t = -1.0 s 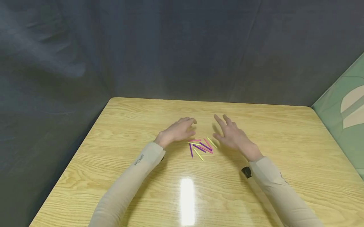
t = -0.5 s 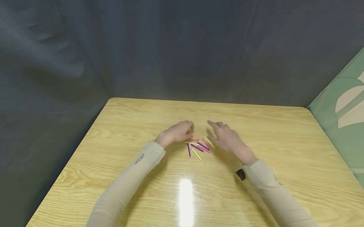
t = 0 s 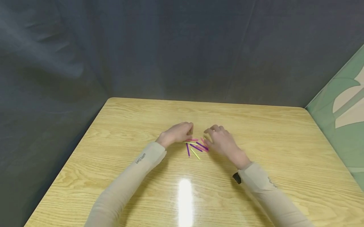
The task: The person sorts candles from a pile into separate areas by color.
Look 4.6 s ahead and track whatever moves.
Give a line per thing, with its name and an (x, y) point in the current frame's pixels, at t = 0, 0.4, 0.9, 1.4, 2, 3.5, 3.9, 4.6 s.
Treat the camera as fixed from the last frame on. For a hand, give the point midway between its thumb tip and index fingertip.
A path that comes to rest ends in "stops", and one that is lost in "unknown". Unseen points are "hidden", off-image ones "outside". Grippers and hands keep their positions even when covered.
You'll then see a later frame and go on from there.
pink candle: (192, 140) (192, 140) (192, 139) (192, 139) (192, 139) (193, 137) (194, 136) (195, 131)

